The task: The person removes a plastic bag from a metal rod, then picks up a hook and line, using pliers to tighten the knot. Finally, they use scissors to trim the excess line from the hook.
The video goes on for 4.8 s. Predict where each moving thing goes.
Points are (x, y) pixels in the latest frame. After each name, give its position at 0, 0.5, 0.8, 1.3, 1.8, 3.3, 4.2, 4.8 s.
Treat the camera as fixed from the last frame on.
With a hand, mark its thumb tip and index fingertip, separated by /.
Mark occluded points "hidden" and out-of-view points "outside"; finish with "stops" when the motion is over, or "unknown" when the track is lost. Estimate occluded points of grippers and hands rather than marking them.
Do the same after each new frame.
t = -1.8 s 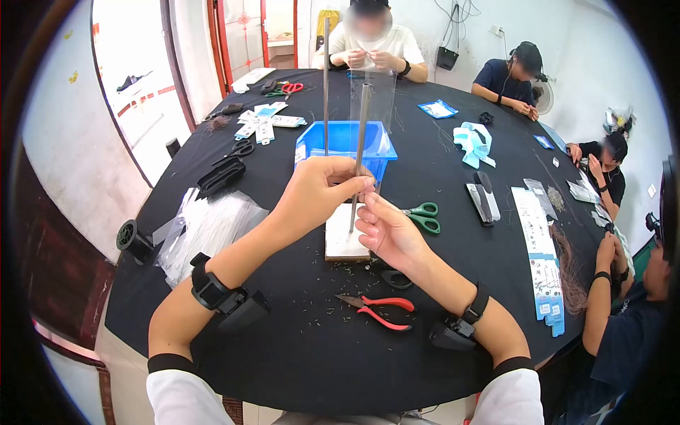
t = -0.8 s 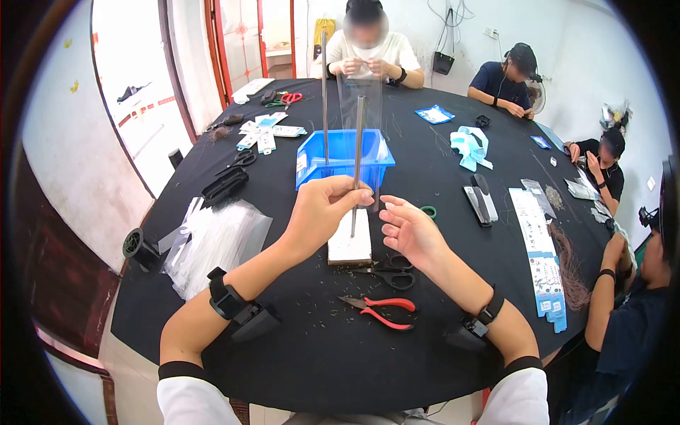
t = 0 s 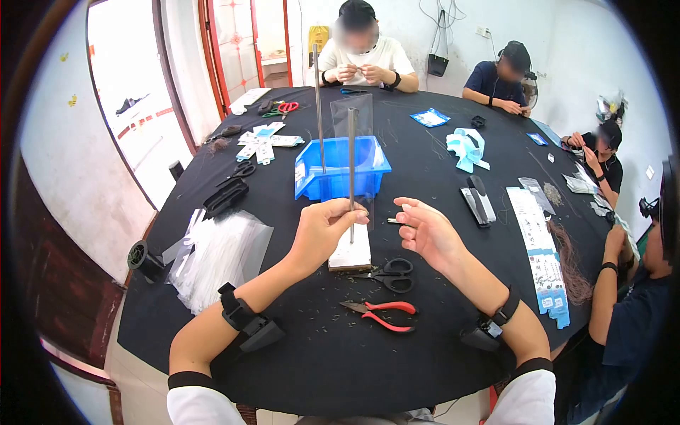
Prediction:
clear plastic bag: (355, 151) (355, 157) (356, 158) (356, 161) (356, 162) hidden (221, 245) hidden
left hand: (362, 213)/(363, 217) (361, 217)/(362, 220) (360, 217)/(362, 221) (360, 217)/(362, 221) (360, 218)/(362, 219) (335, 22)/(335, 23) (216, 273)/(214, 273) (273, 280)/(266, 275)
right hand: (406, 210)/(397, 202) (405, 206)/(396, 199) (398, 154)/(388, 143) (359, 111)/(363, 107) (360, 110)/(364, 105) unknown

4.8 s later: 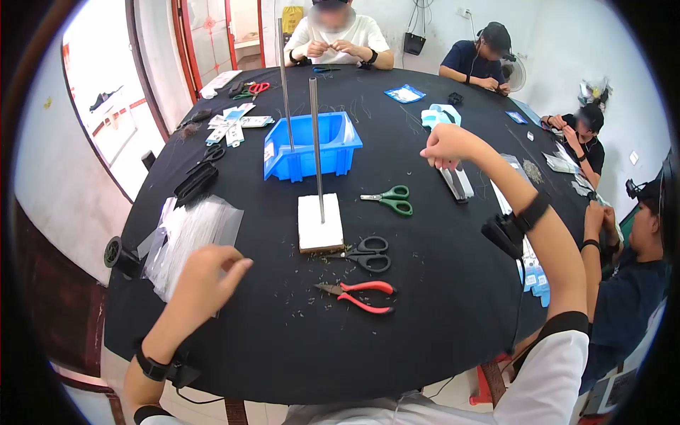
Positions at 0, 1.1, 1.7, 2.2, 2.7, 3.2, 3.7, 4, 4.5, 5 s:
green fishing line with hook: hidden (408, 119) (373, 220) (343, 280) (334, 282) (338, 273) (343, 266) stops
left hand: (244, 265)/(237, 260) (266, 248)/(268, 272) (300, 277)/(303, 246) (318, 301)/(322, 298) (313, 290)/(321, 293) (316, 289)/(322, 292) (316, 285)/(320, 288) (316, 280)/(318, 283) (317, 283)/(318, 284) (312, 281)/(313, 284)
right hand: (424, 155)/(434, 164) (415, 129)/(417, 128) (373, 216)/(374, 219) (341, 289)/(342, 288) (341, 287)/(335, 281) (344, 280)/(336, 270) (353, 266)/(348, 256) (354, 267)/(348, 260) (351, 270)/(353, 266) (357, 267)/(353, 262)

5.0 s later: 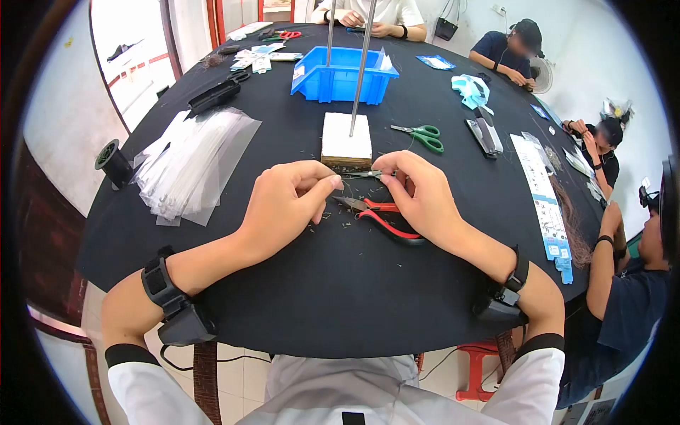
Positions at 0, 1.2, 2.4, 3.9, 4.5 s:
green fishing line with hook: (372, 175) (368, 181) (390, 186) stops
left hand: (334, 183)/(333, 191) (327, 169)/(328, 175) (329, 172)/(327, 157) (321, 178)/(313, 158) (324, 188)/(313, 168)
right hand: (388, 180)/(384, 173) (381, 185)/(381, 184) (445, 310)/(444, 291) (507, 398)/(519, 401) (459, 402)/(473, 416)

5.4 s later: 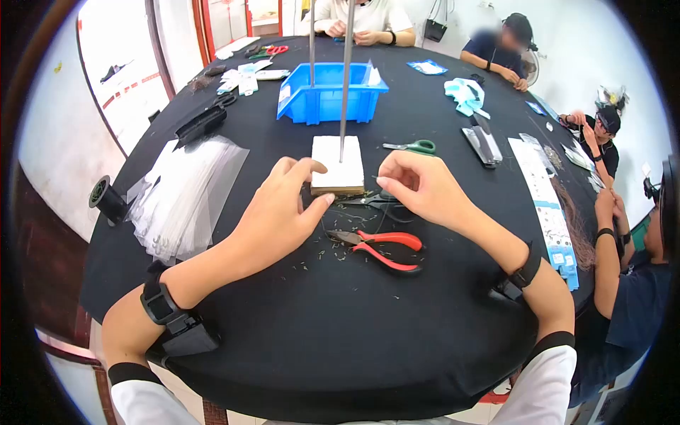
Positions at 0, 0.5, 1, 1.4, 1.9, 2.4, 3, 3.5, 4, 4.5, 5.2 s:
green fishing line with hook: (384, 212) (355, 216) (378, 217) (378, 214) (352, 232) (363, 233) (362, 237) (360, 242) (361, 239) (359, 241) (350, 228)
left hand: (325, 201)/(321, 176) (331, 216)/(329, 205) (326, 192)/(337, 154) (336, 189)/(338, 223) (312, 156)/(352, 162) (346, 224)/(347, 255) (353, 248)/(361, 270) (347, 254)/(351, 271) (344, 247)/(353, 259) (345, 247)/(351, 265) (333, 234)/(336, 253)
right hand: (384, 185)/(384, 180) (367, 219)/(366, 210) (374, 199)/(381, 191) (380, 182)/(386, 174) (364, 233)/(362, 226) (381, 234)/(376, 225) (374, 243)/(368, 231) (371, 246)/(368, 234) (376, 247)/(368, 235) (373, 251)/(367, 238) (388, 268)/(395, 240)

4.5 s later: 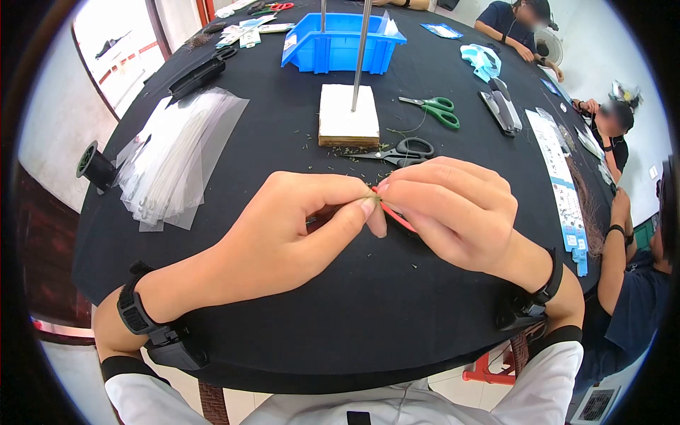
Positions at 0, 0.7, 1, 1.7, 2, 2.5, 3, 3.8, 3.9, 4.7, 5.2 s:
green fishing line with hook: (378, 198) (367, 182) (366, 171) (389, 166) (410, 184) (383, 170) (390, 175) (411, 175) stops
red-handled pliers: (393, 212) (393, 212) (391, 208) (415, 188) (452, 176) (402, 177) (402, 196) (416, 200) (416, 200) (413, 202) (414, 206)
left hand: (364, 204)/(370, 227) (350, 187)/(351, 211) (346, 178)/(351, 199) (336, 162)/(344, 187) (334, 155)/(348, 184) (332, 156)/(347, 180) (341, 166)/(348, 193) (349, 176)/(364, 159) (348, 177)/(362, 159) (351, 187)/(366, 170) (352, 190)/(367, 171)
right hand: (397, 210)/(394, 192) (408, 233)/(418, 199) (405, 236)/(408, 212) (416, 217)/(406, 207) (485, 197)/(483, 184) (413, 202)/(401, 196) (412, 223)/(401, 219) (421, 222)/(432, 240) (422, 224)/(433, 242) (414, 228)/(421, 247) (414, 234)/(420, 245)

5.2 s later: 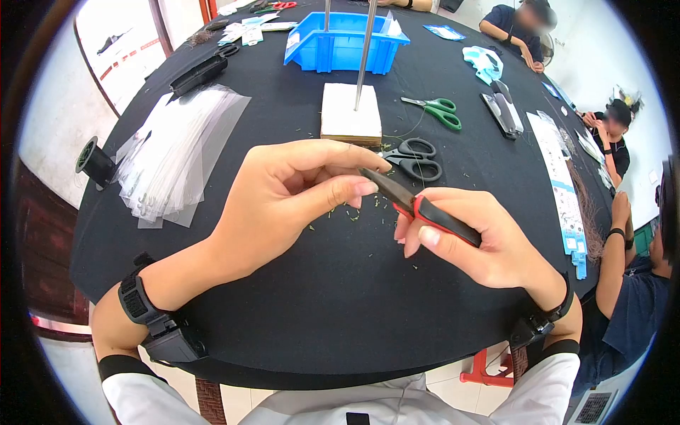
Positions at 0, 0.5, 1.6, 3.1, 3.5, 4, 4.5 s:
green fishing line with hook: (419, 172) (419, 171) (413, 150) (414, 162) (415, 162) (417, 164) (412, 142)
red-handled pliers: (419, 207) (416, 207) (414, 224) (421, 228) (419, 230) (421, 238) (428, 212)
left hand: (355, 190)/(371, 171) (358, 197)/(373, 181) (364, 211)/(375, 181) (358, 216)/(372, 183) (354, 214)/(364, 170) (349, 216)/(364, 178) (354, 203)/(362, 176)
right hand: (416, 235)/(422, 246) (414, 233)/(416, 240) (412, 246)/(412, 234) (415, 255)/(415, 240) (413, 256)/(414, 238) (413, 263)/(420, 245) (424, 240)/(427, 209)

